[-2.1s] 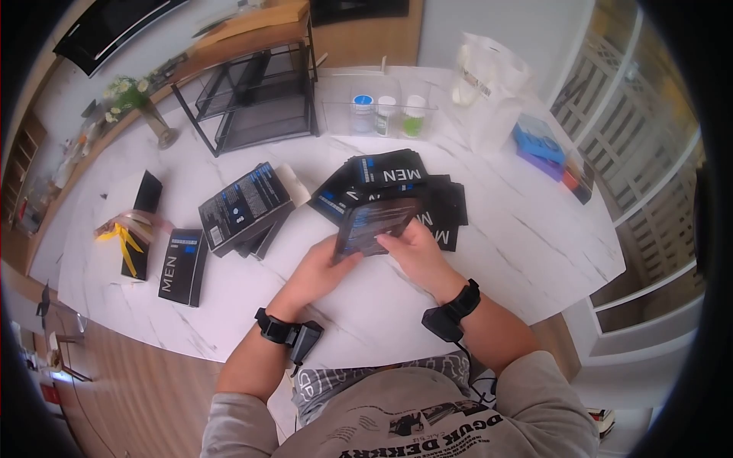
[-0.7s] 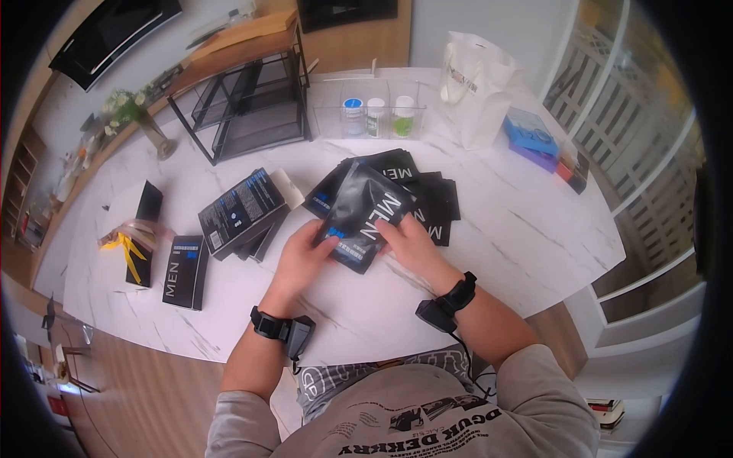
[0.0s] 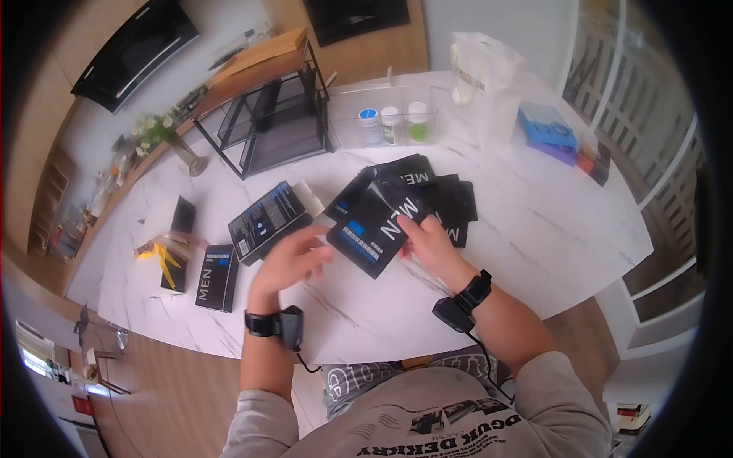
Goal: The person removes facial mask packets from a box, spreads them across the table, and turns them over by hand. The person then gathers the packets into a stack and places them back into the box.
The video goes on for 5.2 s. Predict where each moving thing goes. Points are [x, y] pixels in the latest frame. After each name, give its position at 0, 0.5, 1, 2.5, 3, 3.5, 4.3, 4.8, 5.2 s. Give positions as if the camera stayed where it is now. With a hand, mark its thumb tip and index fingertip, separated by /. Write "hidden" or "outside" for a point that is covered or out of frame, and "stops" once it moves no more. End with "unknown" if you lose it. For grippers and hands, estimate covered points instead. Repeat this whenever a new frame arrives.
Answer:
black MEN mask packet stack: [377, 227] [382, 217] [391, 210] hidden hidden hidden hidden hidden hidden
open black mask box: [270, 221] [274, 217] [314, 235] [275, 212] [279, 214] [268, 221] stops
left hand: [327, 249]/[330, 236] [264, 257]/[251, 206] [301, 281]/[299, 216] [273, 255]/[255, 210] [283, 246]/[281, 219] [353, 243]/[358, 247] stops
right hand: [400, 217]/[392, 224] [405, 214]/[399, 221] [411, 207]/[406, 216] [392, 230]/[386, 225] [396, 226]/[390, 223] [385, 204]/[382, 186] [376, 192]/[381, 176] [378, 197]/[381, 178] [385, 186]/[382, 178]

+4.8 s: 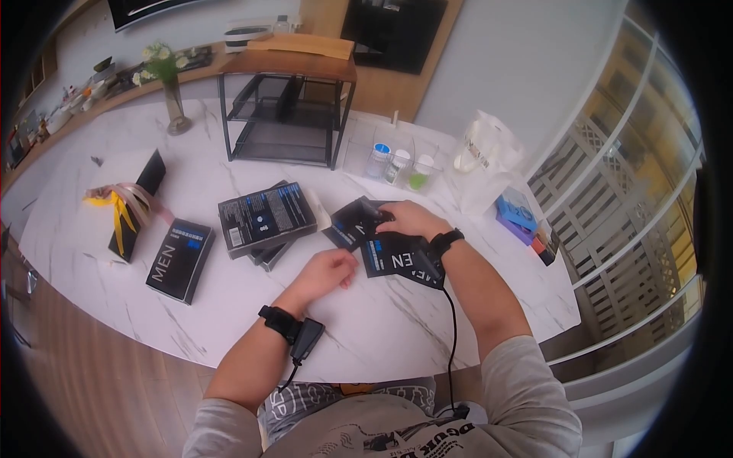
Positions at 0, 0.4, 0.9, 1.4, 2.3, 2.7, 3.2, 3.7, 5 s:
black MEN mask packet stack: [389, 218] [386, 217] [374, 231] [370, 238] [370, 242] [369, 242] stops
left hand: [353, 264]/[356, 270] [352, 265]/[357, 270] [333, 233]/[359, 251] [357, 264]/[363, 254] [359, 267]/[362, 259] [358, 272]/[361, 262] [358, 270]/[362, 259] [356, 264]/[360, 248] [355, 263]/[362, 250]
right hand: [379, 228]/[382, 212] [388, 220]/[384, 212] [394, 243]/[374, 225] [418, 236]/[421, 212] [401, 260]/[396, 255] [401, 260]/[397, 253] [405, 255]/[404, 257] [403, 257]/[403, 257] [405, 259]/[400, 251]

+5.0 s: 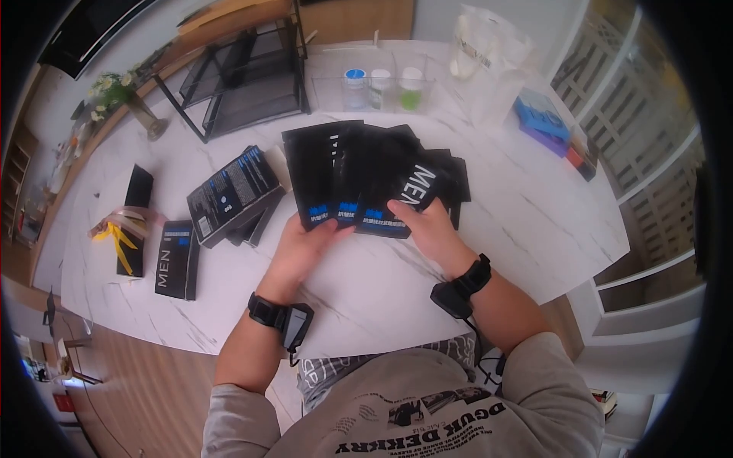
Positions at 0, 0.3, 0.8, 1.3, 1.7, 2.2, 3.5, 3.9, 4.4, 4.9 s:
black MEN mask packet stack: [357, 180] [360, 181] [368, 187] [369, 188] [364, 193] [366, 206] [365, 214] [365, 214] [361, 200] [350, 201]
left hand: [332, 221]/[339, 203] [333, 223]/[340, 205] [340, 230]/[347, 211] [341, 232]/[349, 217] [343, 230]/[345, 219] [346, 232]/[348, 221] [325, 211]/[344, 212] [277, 197]/[341, 203] [264, 198]/[336, 198] [261, 198]/[338, 200]
right hand: [393, 203]/[388, 194] [393, 202]/[387, 192] [391, 208]/[384, 191] [391, 206]/[385, 191] [386, 212]/[384, 197] [380, 220]/[379, 204] [394, 201]/[379, 187] [420, 178]/[382, 195] [421, 180]/[379, 194] [405, 196]/[391, 203]

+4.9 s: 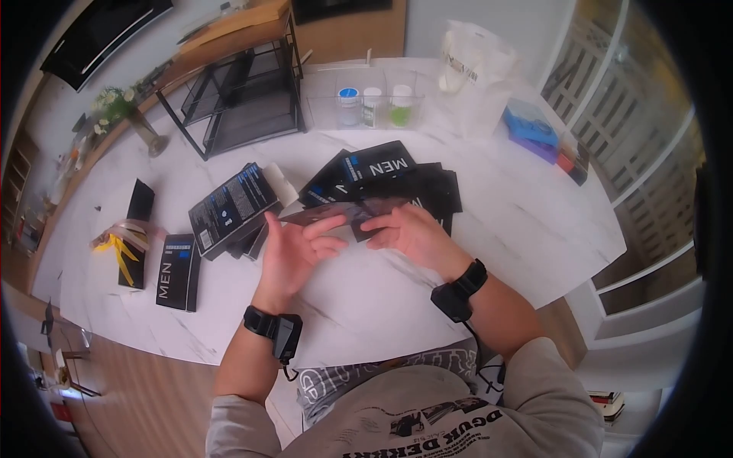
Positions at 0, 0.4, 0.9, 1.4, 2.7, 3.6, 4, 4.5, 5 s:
black MEN mask packet stack: [344, 213] [342, 206] [347, 235] [355, 233] [331, 214] [349, 227] [355, 231] stops
left hand: [260, 210]/[332, 213] [260, 212]/[323, 202] [256, 213]/[325, 221] [324, 232]/[342, 237] [341, 249]/[342, 223] [332, 240]/[335, 223] [338, 249]/[341, 236] stops
right hand: [396, 207]/[383, 215] [394, 214]/[372, 210] [399, 209]/[373, 215] [380, 226]/[374, 196] [359, 278]/[344, 233] [376, 229]/[368, 219] [374, 237]/[367, 226] [375, 234]/[367, 224] [375, 239]/[369, 230]

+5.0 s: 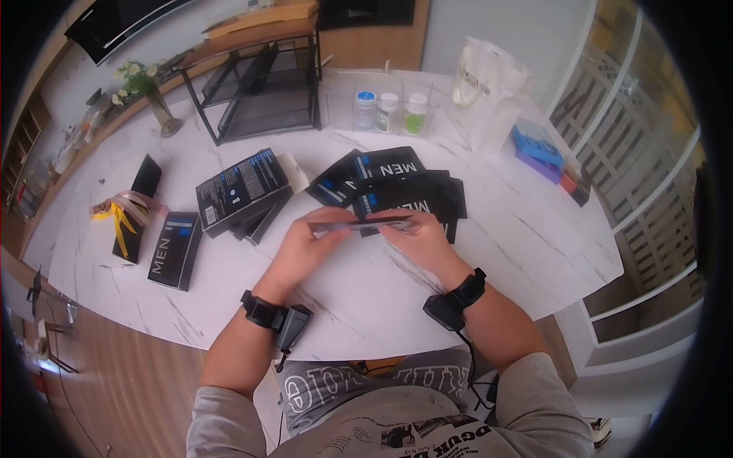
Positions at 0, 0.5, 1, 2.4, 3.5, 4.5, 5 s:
left hand: [347, 233]/[353, 222] [337, 241]/[356, 220] [337, 239]/[354, 220] [331, 238]/[353, 220] [342, 227]/[356, 226] [302, 192]/[346, 215] [305, 193]/[346, 217]
right hand: [382, 231]/[377, 222] [383, 246]/[377, 225] [387, 248]/[377, 226] [388, 241]/[373, 224] [385, 223]/[377, 207] [399, 205]/[380, 212] [397, 207]/[378, 214]

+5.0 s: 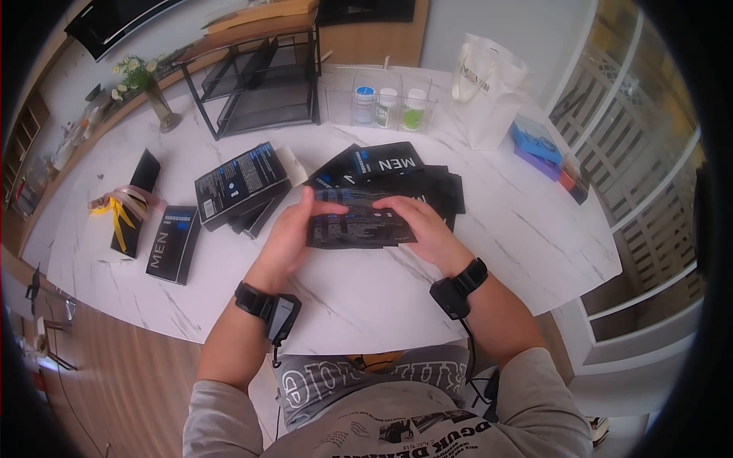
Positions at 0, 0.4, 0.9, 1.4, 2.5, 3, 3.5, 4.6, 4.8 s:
black MEN mask packet stack: [360, 219] [358, 203] [360, 221] [374, 209] [370, 204] [368, 204] [370, 206] [360, 222] [361, 220]
right hand: [395, 201]/[375, 207] [405, 193]/[397, 176] [387, 233]/[376, 208] [385, 217]/[386, 207] [385, 215]/[381, 210] [385, 216]/[381, 210] [387, 213]/[382, 210] [396, 205]/[400, 167] [382, 230]/[378, 194]

